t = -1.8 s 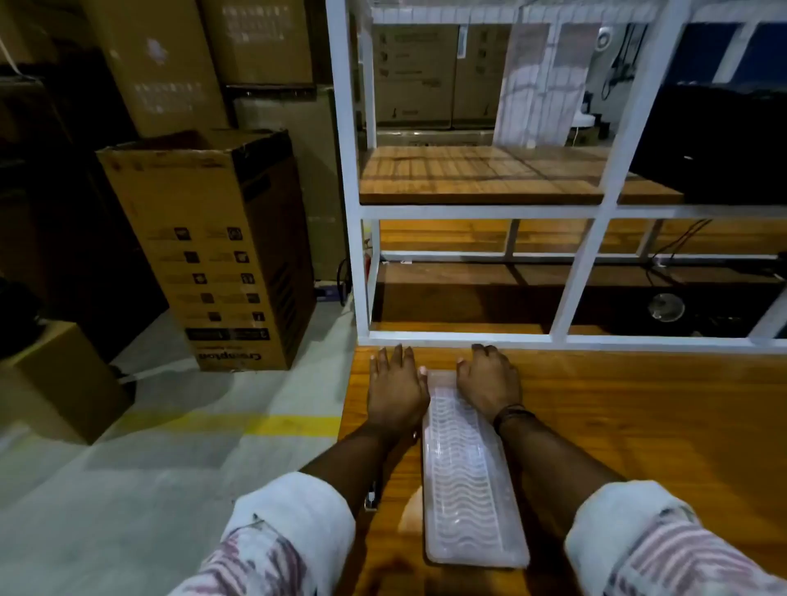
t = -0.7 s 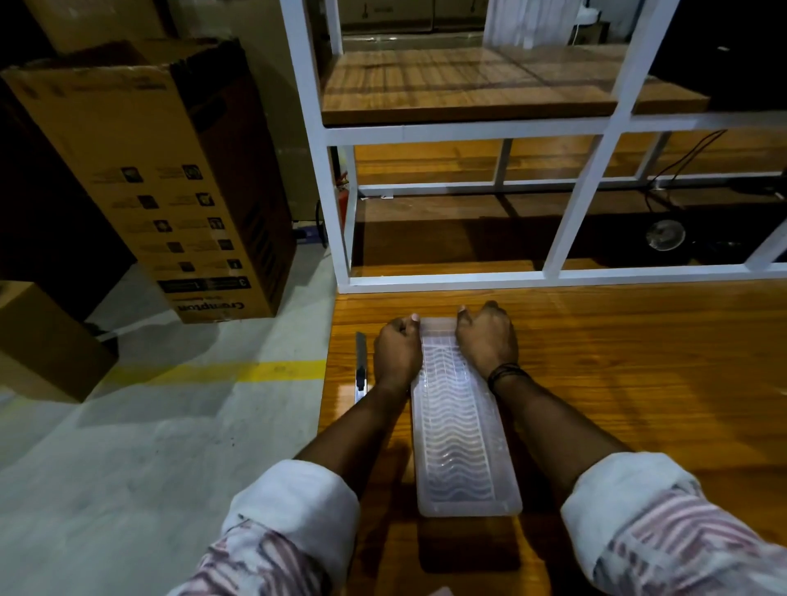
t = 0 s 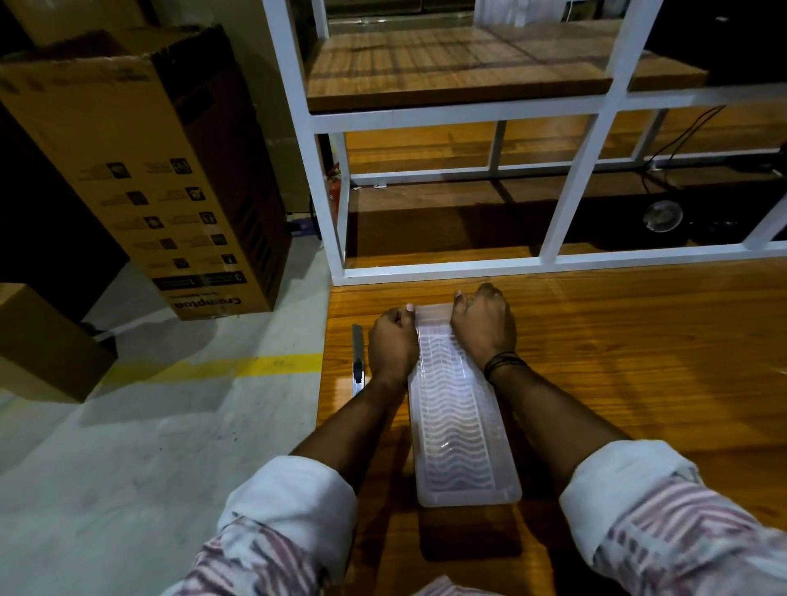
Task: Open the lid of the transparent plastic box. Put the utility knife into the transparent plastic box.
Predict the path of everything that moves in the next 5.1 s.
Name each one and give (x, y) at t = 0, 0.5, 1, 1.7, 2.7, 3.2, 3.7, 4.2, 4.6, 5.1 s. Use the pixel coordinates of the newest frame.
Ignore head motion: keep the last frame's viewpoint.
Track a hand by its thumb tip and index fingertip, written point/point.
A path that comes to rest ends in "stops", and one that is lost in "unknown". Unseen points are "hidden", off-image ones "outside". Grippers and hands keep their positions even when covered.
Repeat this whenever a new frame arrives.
transparent plastic lid: (460, 401) (461, 401) (454, 399) (451, 399) (470, 368) (522, 385) stops
left hand: (409, 304)/(418, 327) (406, 303)/(420, 325) (399, 367)/(414, 369) (402, 420)/(419, 408) (415, 419)/(420, 402) (413, 419)/(415, 402) (412, 419)/(415, 405) (410, 415)/(412, 410) (376, 395)/(342, 391) (368, 397)/(350, 404)
right hand: (461, 289)/(480, 292) (462, 293)/(478, 298) (461, 392)/(465, 383) (410, 515)/(451, 450) (486, 425)/(461, 363) (559, 409)/(549, 366) (533, 449)/(553, 420) (530, 446)/(548, 425) (546, 414)/(558, 390) (541, 423)/(552, 390)

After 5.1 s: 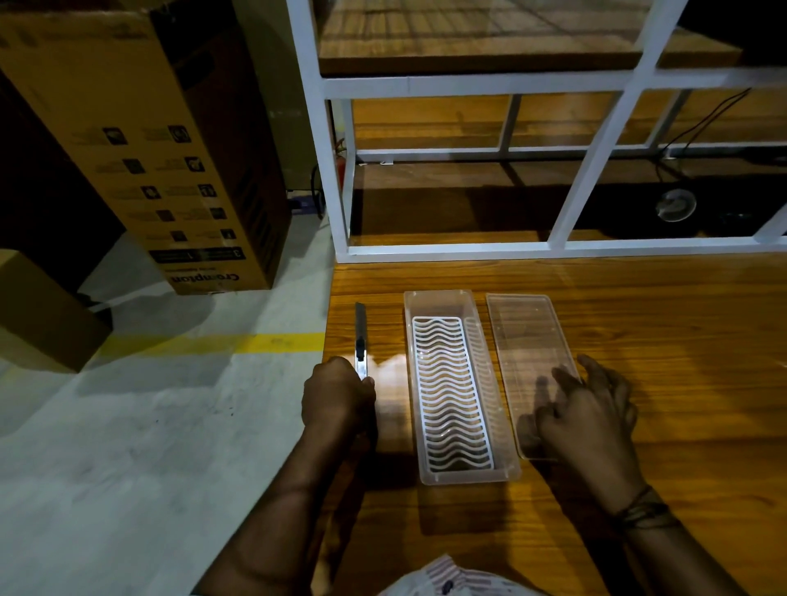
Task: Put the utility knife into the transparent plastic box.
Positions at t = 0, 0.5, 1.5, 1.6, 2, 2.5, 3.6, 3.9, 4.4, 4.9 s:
utility knife: (362, 355) (360, 357) (412, 374) (422, 374) (441, 362) (448, 364) (451, 371) (454, 367) (454, 368) (444, 362)
left hand: (372, 376)/(353, 381) (371, 377)/(352, 379) (421, 391)/(411, 399) (435, 396)/(422, 403) (465, 435)/(439, 374) (461, 471)/(446, 354) (468, 458)/(450, 356) (472, 456)/(454, 357) (472, 454)/(454, 357) (463, 436)/(443, 348)
right hand: (545, 408)/(558, 375) (537, 403)/(548, 377) (447, 344)/(433, 353) (436, 340)/(423, 357) (440, 340)/(437, 362) (449, 339)/(442, 351) (451, 364)/(443, 347) (451, 362)/(443, 343) (451, 367)/(443, 341) (441, 380)/(433, 353)

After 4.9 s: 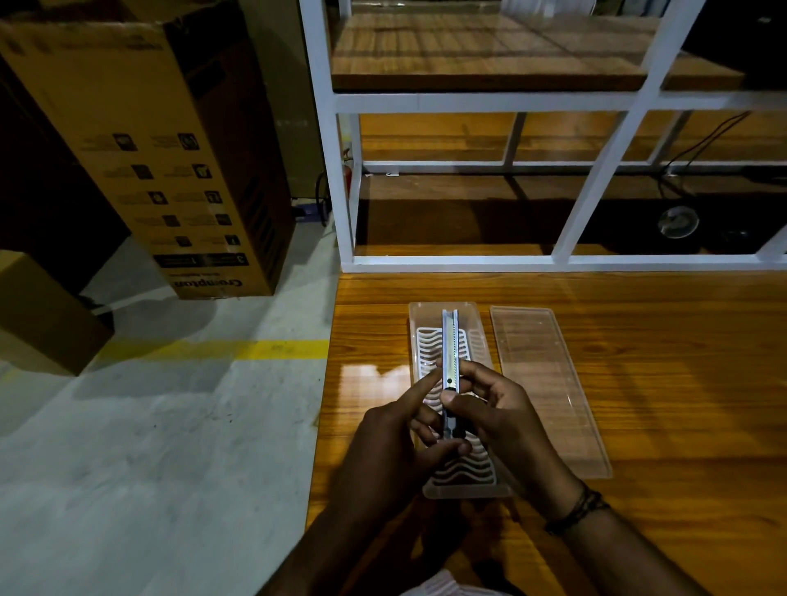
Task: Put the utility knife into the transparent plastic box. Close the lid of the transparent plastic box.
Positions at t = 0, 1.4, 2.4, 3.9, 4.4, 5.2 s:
transparent plastic lid: (546, 385) (546, 385) (545, 384) (464, 379) (453, 378) (454, 373)
utility knife: (450, 375) (444, 403) (444, 390) stops
left hand: (467, 450)/(449, 361) (462, 480)/(425, 371) (470, 490)/(431, 365) (460, 497)/(426, 368) (460, 478)/(424, 365) (428, 442)/(418, 465)
right hand: (446, 393)/(438, 365) (443, 428)/(432, 379) (513, 389)/(553, 360) (437, 415)/(466, 354) (446, 413)/(470, 354) (497, 450)/(507, 458)

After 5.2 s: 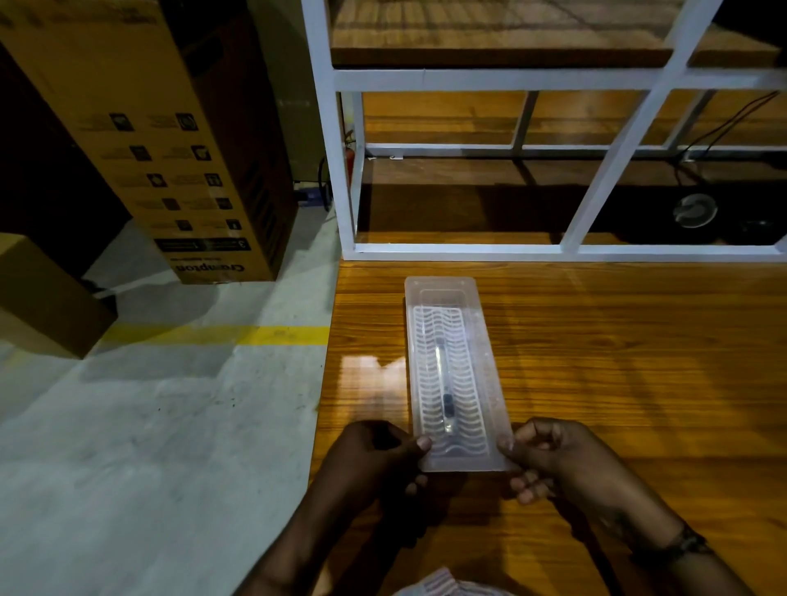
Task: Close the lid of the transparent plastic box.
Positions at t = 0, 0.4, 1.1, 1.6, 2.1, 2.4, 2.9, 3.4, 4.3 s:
left hand: (428, 439)/(417, 461) (425, 433)/(416, 454) (418, 384)/(413, 395) (413, 341)/(406, 346) (413, 315)/(408, 323) (419, 308)/(407, 307) (427, 314)/(405, 267) (416, 314)/(407, 264) (432, 361)/(424, 298)
right hand: (499, 448)/(510, 456) (499, 453)/(503, 453) (491, 384)/(486, 383) (486, 349)/(481, 353) (478, 317)/(480, 343) (477, 318)/(476, 335) (477, 319)/(474, 281) (477, 319)/(478, 274) (469, 323)/(471, 280)

